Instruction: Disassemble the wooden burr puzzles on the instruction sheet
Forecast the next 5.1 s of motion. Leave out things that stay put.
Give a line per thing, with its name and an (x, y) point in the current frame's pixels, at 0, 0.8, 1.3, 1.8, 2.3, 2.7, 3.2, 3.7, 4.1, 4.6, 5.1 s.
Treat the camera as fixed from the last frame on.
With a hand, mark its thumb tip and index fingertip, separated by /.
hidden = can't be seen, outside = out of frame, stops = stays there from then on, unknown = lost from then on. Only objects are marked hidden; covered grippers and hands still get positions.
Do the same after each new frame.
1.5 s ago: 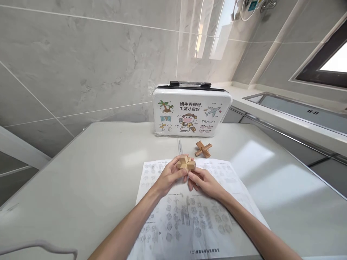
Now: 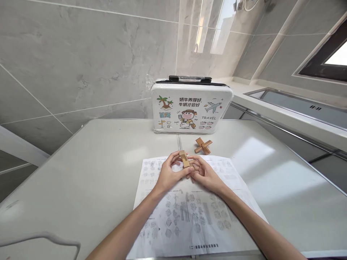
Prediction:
light wooden burr puzzle: (185, 161) (185, 161) (186, 160) (186, 163) (184, 165) (184, 168) (170, 159) (160, 157) (158, 157) (153, 160) (153, 160)
left hand: (193, 169)/(186, 153) (194, 170)/(187, 154) (186, 166)/(180, 153) (181, 166)/(177, 153) (189, 176)/(184, 159) (191, 177)/(190, 160) (174, 160)/(172, 150) (162, 157)/(162, 154) (160, 159)/(160, 148) (174, 162)/(179, 157) (183, 171)/(188, 174)
right hand: (188, 171)/(186, 159) (190, 168)/(186, 161) (194, 160)/(193, 159) (193, 162)/(195, 164) (192, 165)/(195, 168) (188, 169)/(188, 171) (190, 166)/(189, 165) (191, 166)/(189, 166) (191, 166)/(189, 166) (198, 156)/(203, 152) (206, 151)/(203, 145)

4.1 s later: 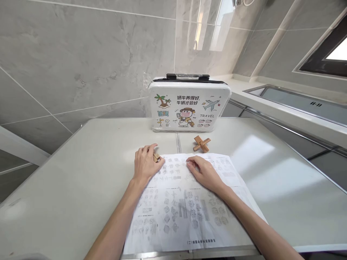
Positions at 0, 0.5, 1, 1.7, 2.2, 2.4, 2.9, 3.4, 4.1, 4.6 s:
light wooden burr puzzle: (156, 156) (149, 158) stops
brown slotted wooden puzzle piece: (202, 144) (202, 144) (200, 143) (202, 143) (203, 145) (200, 146) (183, 162) (183, 167) (185, 166) (186, 168)
left hand: (159, 158)/(158, 147) (171, 161)/(177, 156) (181, 169)/(186, 172) (180, 168)/(185, 169) (181, 169)/(187, 171) (180, 168)/(185, 169) (191, 175)/(181, 149) (193, 182)/(186, 155) (195, 184)/(187, 154) (198, 188)/(189, 155)
right hand: (189, 164)/(187, 164) (196, 155)/(201, 151) (204, 150)/(201, 143) (204, 150)/(203, 145) (197, 151)/(199, 142) (202, 148)/(201, 150) (191, 162)/(190, 161) (190, 163)/(187, 164) stops

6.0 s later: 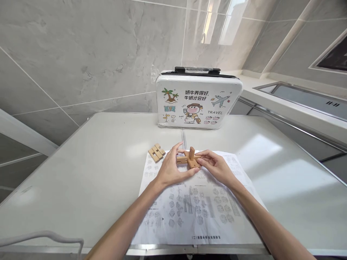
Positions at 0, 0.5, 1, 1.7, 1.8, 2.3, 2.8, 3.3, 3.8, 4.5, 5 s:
brown slotted wooden puzzle piece: (191, 160) (192, 158) (190, 156) (207, 144) (207, 144) (202, 147) (196, 156) (206, 159) (207, 158) (204, 154) (196, 160)
brown notched wooden puzzle piece: hidden hidden (181, 162) (180, 150) (183, 156) (184, 162) (187, 167) stops
brown notched wooden puzzle piece: hidden hidden hidden (201, 141) (202, 141) (196, 145) (191, 156) (195, 158) (194, 157) (186, 156) (179, 168)
left hand: (197, 170)/(184, 142) (199, 171)/(187, 145) (198, 167)/(185, 143) (186, 160)/(176, 140) (187, 167)/(182, 145) (187, 172)/(188, 152) (186, 151)/(184, 161) (189, 153)/(185, 163) (189, 153)/(185, 163) (177, 146)/(177, 157) (177, 152)/(176, 159)
right hand: (198, 160)/(195, 157) (198, 160)/(196, 157) (196, 162)/(193, 160) (211, 146)/(210, 146) (212, 146)/(211, 147) (208, 148)/(206, 148) (204, 156)/(197, 153) (207, 158)/(201, 155) (208, 156)/(202, 155) (204, 151)/(201, 150) (197, 158)/(196, 152)

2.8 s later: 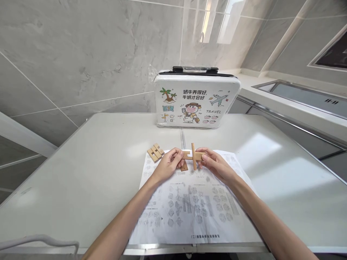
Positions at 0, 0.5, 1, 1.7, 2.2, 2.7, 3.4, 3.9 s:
brown slotted wooden puzzle piece: (194, 156) (205, 159) (205, 157) (203, 154) (195, 160) (190, 158) (185, 164) (179, 162)
brown notched wooden puzzle piece: (184, 166) (184, 166) (184, 166) (184, 166) (184, 166) (184, 166) (181, 165) (176, 166)
brown notched wooden puzzle piece: (189, 155) (193, 157) (192, 156) (184, 156) (177, 167) (177, 166) (176, 170) hidden
left hand: (185, 151)/(183, 160) (187, 153)/(183, 162) (187, 153)/(184, 162) (175, 146)/(176, 157) (175, 152)/(175, 159) (174, 153)/(172, 156) (191, 178)/(188, 158) (180, 166)/(185, 158)
right hand: (202, 156)/(195, 153) (205, 158)/(199, 155) (206, 155)/(201, 154) (203, 151)/(199, 149) (196, 157)/(195, 151) (193, 159)/(191, 154) (190, 165)/(188, 159) (189, 171)/(181, 160)

